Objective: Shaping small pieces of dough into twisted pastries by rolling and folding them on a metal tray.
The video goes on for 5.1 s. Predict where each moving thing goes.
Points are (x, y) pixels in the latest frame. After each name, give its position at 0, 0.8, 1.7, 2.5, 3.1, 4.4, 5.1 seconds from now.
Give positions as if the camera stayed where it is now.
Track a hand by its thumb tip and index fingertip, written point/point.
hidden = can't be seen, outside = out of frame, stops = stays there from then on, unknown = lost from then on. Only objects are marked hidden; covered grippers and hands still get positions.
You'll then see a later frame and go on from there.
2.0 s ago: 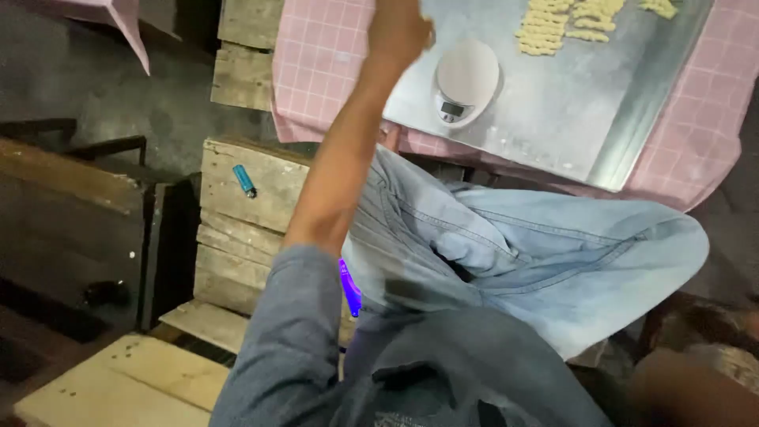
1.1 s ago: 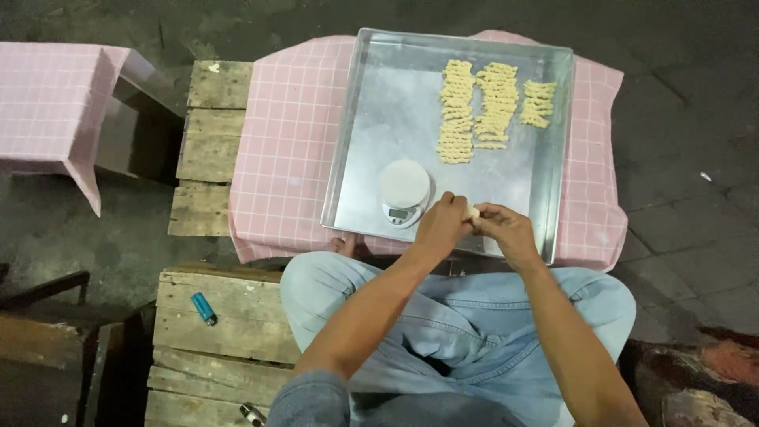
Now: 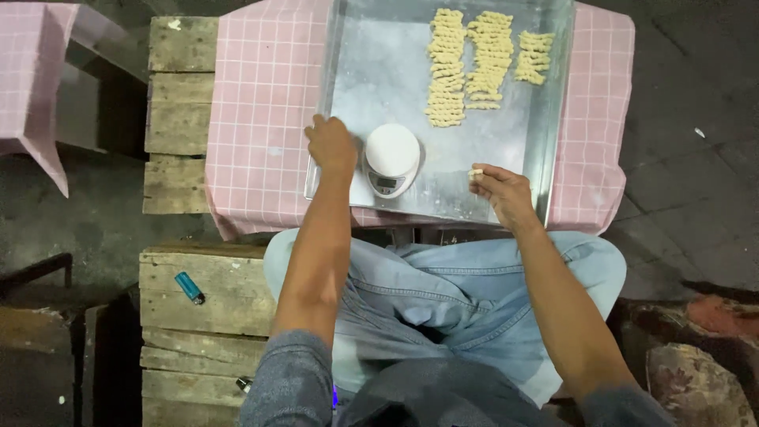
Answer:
left hand: (346, 138)/(338, 130) (402, 147)/(401, 139) (464, 169)/(463, 177) (464, 168)/(467, 176) (469, 166)/(466, 177) (468, 223)/(468, 191) (460, 221)/(461, 188)
right hand: (475, 178)/(477, 165) (470, 176)/(472, 170) (466, 178)/(470, 168) (465, 178)/(472, 167) (467, 178)/(472, 170) (483, 163)/(513, 145) (477, 94)/(509, 70)

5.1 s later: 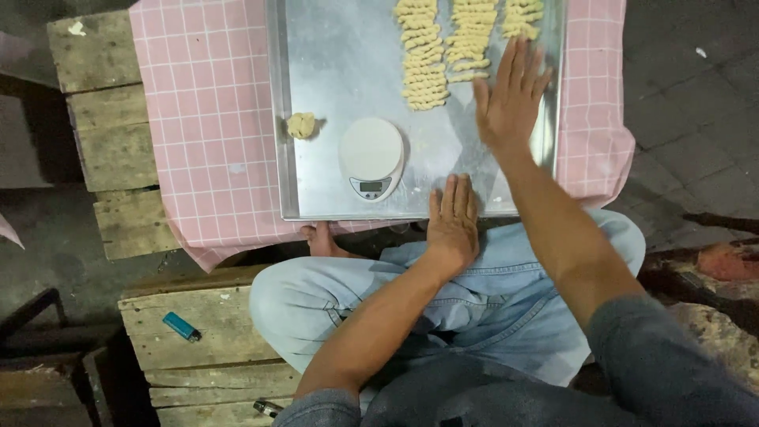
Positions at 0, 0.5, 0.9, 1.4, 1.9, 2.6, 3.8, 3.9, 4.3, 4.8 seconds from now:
small dough piece: hidden (497, 160) hidden hidden hidden hidden hidden hidden (511, 151) (503, 150)
left hand: (470, 226)/(466, 188) (479, 216)/(469, 190) (505, 170)/(510, 163) (542, 155)/(535, 111) (543, 152)/(528, 101) (554, 114)/(553, 64) (533, 164)/(522, 115) (527, 178)/(517, 132) (511, 121)/(505, 79) (491, 140)/(500, 102)
right hand: (476, 79)/(513, 43) (563, 109)/(591, 81) (557, 117)/(604, 99) (564, 123)/(599, 107) (556, 126)/(596, 108) (559, 128)/(594, 110) (544, 135)/(577, 121) (545, 135)/(576, 122) (554, 146)/(581, 123) (490, 135)/(505, 102)

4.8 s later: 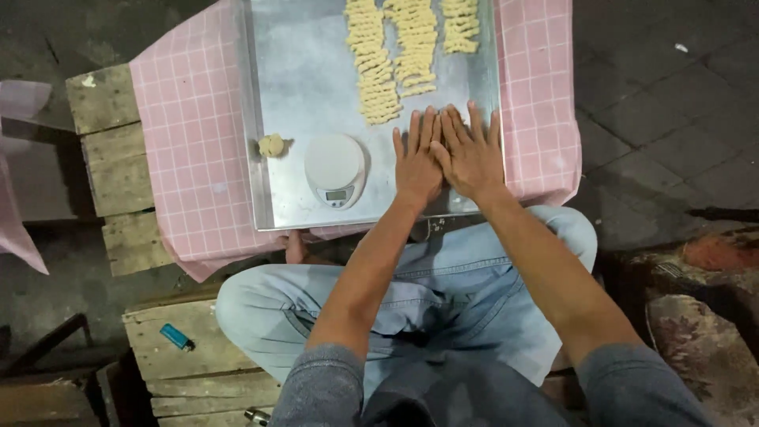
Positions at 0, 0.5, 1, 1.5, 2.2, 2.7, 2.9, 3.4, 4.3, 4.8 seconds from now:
small dough piece: (446, 164) (440, 163) (436, 158) (432, 153) (429, 167) (416, 158) (425, 169) (431, 174) (399, 153) (402, 147)
left hand: (439, 157)/(438, 123) (426, 184)/(432, 159) (425, 171)/(427, 136) (431, 196)/(421, 160) (412, 182)/(415, 167) (423, 186)/(422, 152) (423, 200)/(419, 168) (423, 174)/(423, 170) (398, 159)/(395, 154) (396, 158)/(397, 144)
right hand: (430, 153)/(443, 122) (453, 172)/(450, 151) (439, 157)/(440, 131) (436, 182)/(447, 153) (447, 168)/(443, 157) (424, 178)/(434, 149) (429, 202)/(441, 170) (435, 172)/(439, 170) (404, 154)/(406, 146) (403, 155)/(406, 147)

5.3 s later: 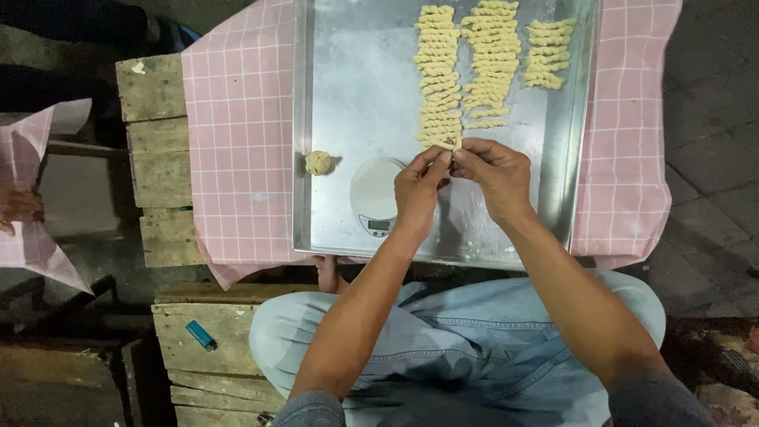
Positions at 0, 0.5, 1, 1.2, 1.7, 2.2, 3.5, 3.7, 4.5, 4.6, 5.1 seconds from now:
small dough piece: (454, 147) (450, 147) (445, 147) (449, 147) (444, 147) (448, 143) (450, 145) (453, 145) (497, 138) (520, 127) (530, 91)
left hand: (447, 156)/(447, 149) (446, 153)/(441, 142) (444, 151)/(436, 138) (447, 149)/(441, 137) (442, 147)/(431, 137) (442, 148)/(438, 129) (433, 141)/(432, 128) (434, 143)/(431, 132) (437, 150)/(437, 142) (439, 153)/(442, 145) (439, 154)/(445, 147)
right hand: (460, 153)/(464, 144) (455, 154)/(457, 148) (452, 157)/(454, 141) (457, 156)/(457, 142) (451, 159)/(450, 140) (458, 155)/(453, 137) (461, 153)/(462, 140) (466, 150)/(466, 139) (503, 140)/(505, 134) (521, 133)/(523, 127) (557, 116)/(558, 101)

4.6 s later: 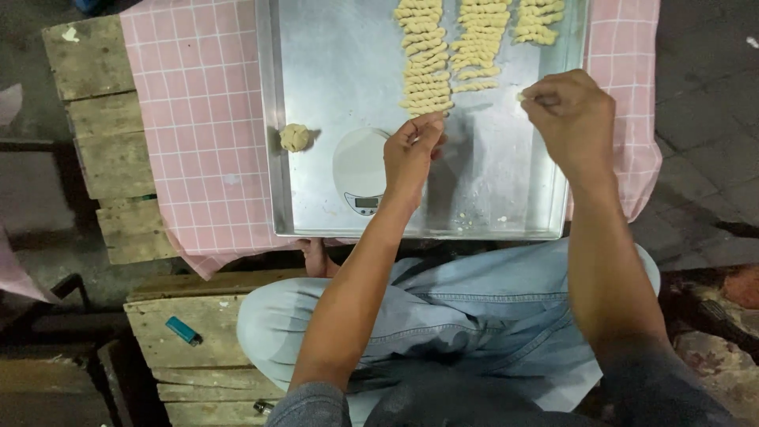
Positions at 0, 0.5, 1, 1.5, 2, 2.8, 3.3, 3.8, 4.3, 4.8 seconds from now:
small dough piece: (521, 97) (527, 51) stops
small dough piece: hidden hidden hidden hidden hidden (489, 173) (386, 165) (410, 157) (432, 150) (439, 148)
left hand: (438, 126)/(440, 118) (439, 128)/(444, 120) (383, 133)/(372, 110) (311, 145)/(306, 131) (440, 196)/(436, 176) (337, 144)/(333, 123) (319, 141)/(304, 117) (366, 148)/(363, 145) (428, 157)/(421, 145) (428, 150)/(424, 142)
right hand: (525, 103)/(527, 98) (558, 86)/(561, 68) (542, 71)/(543, 61) (452, 178)/(449, 166) (441, 187)/(446, 173) (492, 169)/(492, 158) (412, 162)/(407, 142) (435, 156)/(436, 142) (440, 156)/(442, 147) (441, 155)/(446, 142)

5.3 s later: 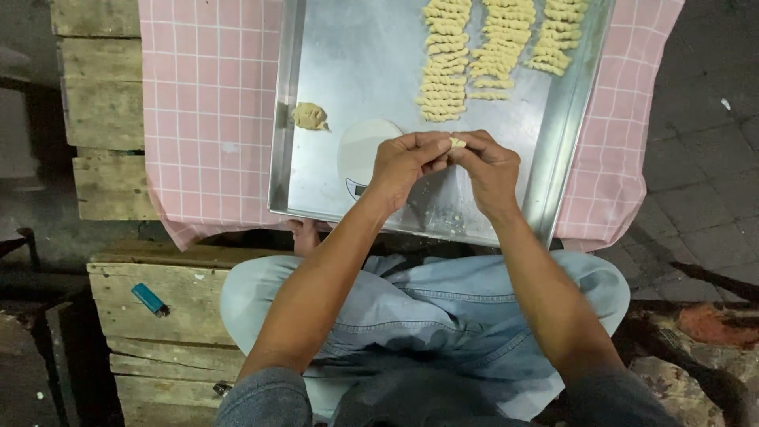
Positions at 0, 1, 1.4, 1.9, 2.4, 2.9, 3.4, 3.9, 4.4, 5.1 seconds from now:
small dough piece: (458, 144) (460, 137) (458, 137) (463, 147) (454, 150) (450, 172) (417, 165) (371, 126) (375, 39) hidden
left hand: (447, 142)/(446, 140) (454, 136)/(451, 136) (454, 138)/(452, 135) (460, 145)/(456, 140) (456, 144)/(456, 152) (452, 157)/(441, 142) (324, 124)/(301, 93) (375, 153)/(354, 120) (389, 73)/(380, 48) (444, 120)/(440, 114)
right hand: (454, 148)/(457, 135) (463, 145)/(468, 129) (458, 145)/(464, 126) (465, 151)/(469, 136) (447, 159)/(463, 137) (447, 174)/(441, 152) (391, 183)/(392, 166) (459, 227)/(458, 205) (455, 229)/(447, 218) (491, 220)/(476, 205)

